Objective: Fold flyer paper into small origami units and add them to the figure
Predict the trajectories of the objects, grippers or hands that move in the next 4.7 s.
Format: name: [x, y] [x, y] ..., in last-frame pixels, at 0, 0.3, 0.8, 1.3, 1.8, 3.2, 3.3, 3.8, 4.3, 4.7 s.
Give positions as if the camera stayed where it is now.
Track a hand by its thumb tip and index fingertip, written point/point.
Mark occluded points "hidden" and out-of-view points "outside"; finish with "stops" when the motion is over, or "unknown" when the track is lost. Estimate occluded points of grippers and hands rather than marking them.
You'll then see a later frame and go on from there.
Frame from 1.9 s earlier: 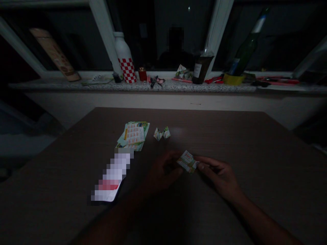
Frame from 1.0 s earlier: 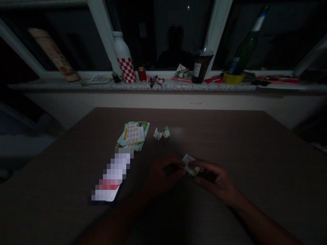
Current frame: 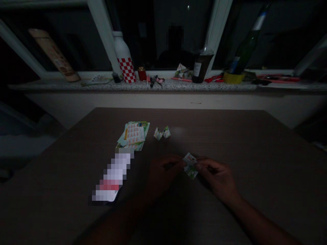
small folded flyer paper: [191, 165] [190, 166] [191, 167] [189, 171] [191, 168] [193, 169] [195, 167] [194, 167] [196, 166] [197, 167]
left hand: [184, 163]/[185, 164] [185, 163]/[185, 166] [186, 163]/[182, 167] [187, 161]/[189, 166] [186, 161]/[188, 165] [188, 163]/[189, 164] [191, 166]/[189, 162] [191, 168]/[188, 174] [187, 164]/[186, 172] [188, 164]/[186, 170]
right hand: [196, 165]/[193, 166] [194, 163]/[193, 166] [194, 163]/[198, 169] [190, 166]/[196, 167] [187, 169]/[189, 177] [189, 169]/[191, 177] [191, 167]/[191, 173] [191, 167]/[190, 171] [194, 164]/[192, 167] [210, 160]/[196, 159]

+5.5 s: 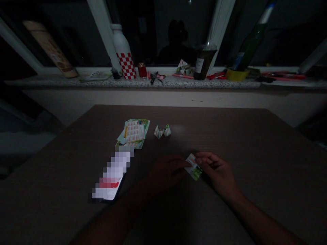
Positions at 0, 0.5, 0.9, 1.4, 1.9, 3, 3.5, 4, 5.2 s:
small folded flyer paper: [194, 167] [191, 160] [193, 161] [192, 164] [188, 168] [195, 173] [197, 178] [198, 175] [195, 169]
left hand: [186, 172]/[193, 168] [185, 168]/[187, 163] [185, 164]/[186, 166] [188, 165]/[183, 166] [187, 162]/[187, 168] [193, 166]/[191, 174] [194, 169]/[192, 178] [192, 169]/[190, 180] [189, 165]/[187, 175]
right hand: [197, 159]/[196, 158] [199, 167]/[197, 167] [199, 162]/[200, 169] [197, 164]/[203, 172] [193, 170]/[195, 169] [200, 170]/[201, 192] [204, 166]/[203, 188] [205, 168]/[208, 190] [194, 180]/[203, 198]

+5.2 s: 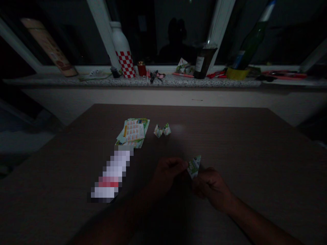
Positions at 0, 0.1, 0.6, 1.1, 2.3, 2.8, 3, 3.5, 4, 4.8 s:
small folded flyer paper: [194, 167] [193, 165] [192, 171] [195, 179] [191, 172] [193, 176] [193, 177] [194, 180] [188, 174] [189, 180]
left hand: [188, 164]/[187, 174] [188, 163]/[187, 172] [187, 164]/[186, 171] [191, 169]/[186, 178] [187, 162]/[183, 174] [189, 163]/[186, 179] [191, 165]/[189, 182] [194, 167]/[191, 183] [187, 163]/[185, 176] [191, 167]/[186, 185]
right hand: [193, 179]/[203, 196] [192, 179]/[203, 194] [198, 171]/[196, 189] [192, 178]/[194, 175] [191, 172]/[185, 176] [189, 174]/[195, 188] [188, 175]/[193, 190] [187, 180]/[192, 192] [194, 175]/[191, 188] [191, 174]/[198, 191]

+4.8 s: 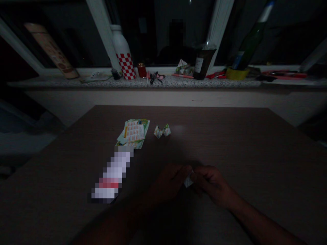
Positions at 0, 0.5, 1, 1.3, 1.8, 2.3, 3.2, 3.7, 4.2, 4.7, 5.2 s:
small folded flyer paper: [189, 180] [188, 182] [192, 174] [194, 180] [192, 179] [189, 172] [193, 170] [185, 168] [187, 166] [188, 167] [185, 168]
left hand: [191, 167]/[186, 186] [191, 169]/[186, 183] [190, 169]/[183, 182] [192, 172]/[182, 184] [189, 169]/[186, 179] [185, 164]/[185, 171] [193, 179]/[193, 169] [185, 164]/[186, 164] [184, 173]/[188, 169] [185, 175]/[187, 172] [180, 169]/[185, 168]
right hand: [191, 174]/[198, 192] [189, 176]/[199, 194] [195, 170]/[201, 186] [194, 169]/[200, 186] [194, 170]/[197, 186] [193, 171]/[195, 177] [195, 160]/[198, 174] [189, 170]/[188, 173] [190, 167]/[190, 172] [190, 162]/[189, 168] [189, 161]/[188, 165]

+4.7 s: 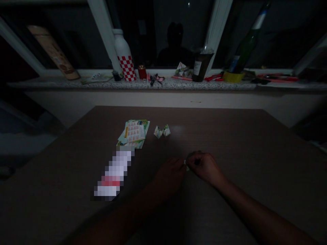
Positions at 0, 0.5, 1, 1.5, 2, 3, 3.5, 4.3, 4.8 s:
left hand: [184, 173]/[186, 170] [180, 168]/[184, 167] [178, 163]/[180, 165] [178, 163]/[179, 165] [179, 164]/[182, 162] [181, 172]/[184, 164] [179, 174]/[186, 166] [182, 170]/[182, 162] [183, 160]/[184, 161]
right hand: [189, 161]/[188, 166] [188, 159]/[187, 164] [187, 162]/[186, 166] [183, 156]/[181, 159] [185, 170]/[182, 162] [186, 173]/[183, 164] [187, 176]/[183, 167] [187, 167]/[182, 160] [191, 167]/[185, 159]

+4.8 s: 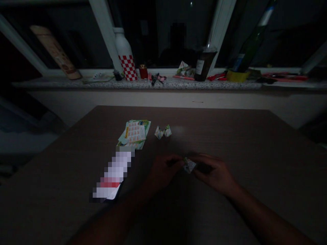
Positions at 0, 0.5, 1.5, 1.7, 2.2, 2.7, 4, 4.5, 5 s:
small folded flyer paper: [189, 165] [190, 172] [191, 169] [191, 173] [197, 166] [202, 170] [193, 168] [190, 166] [191, 169]
left hand: [185, 163]/[186, 164] [189, 170]/[189, 171] [186, 165]/[186, 164] [188, 166]/[189, 167] [188, 170]/[188, 169] [204, 192]/[204, 194] [192, 170]/[191, 172] [190, 167]/[187, 169] [191, 168]/[188, 171]
right hand: [193, 170]/[187, 162] [192, 169]/[190, 171] [194, 162]/[192, 165] [191, 166]/[189, 170] [200, 155]/[198, 157] [199, 152]/[198, 155] [196, 159]/[193, 155] [192, 167]/[200, 181] [192, 167]/[200, 183]

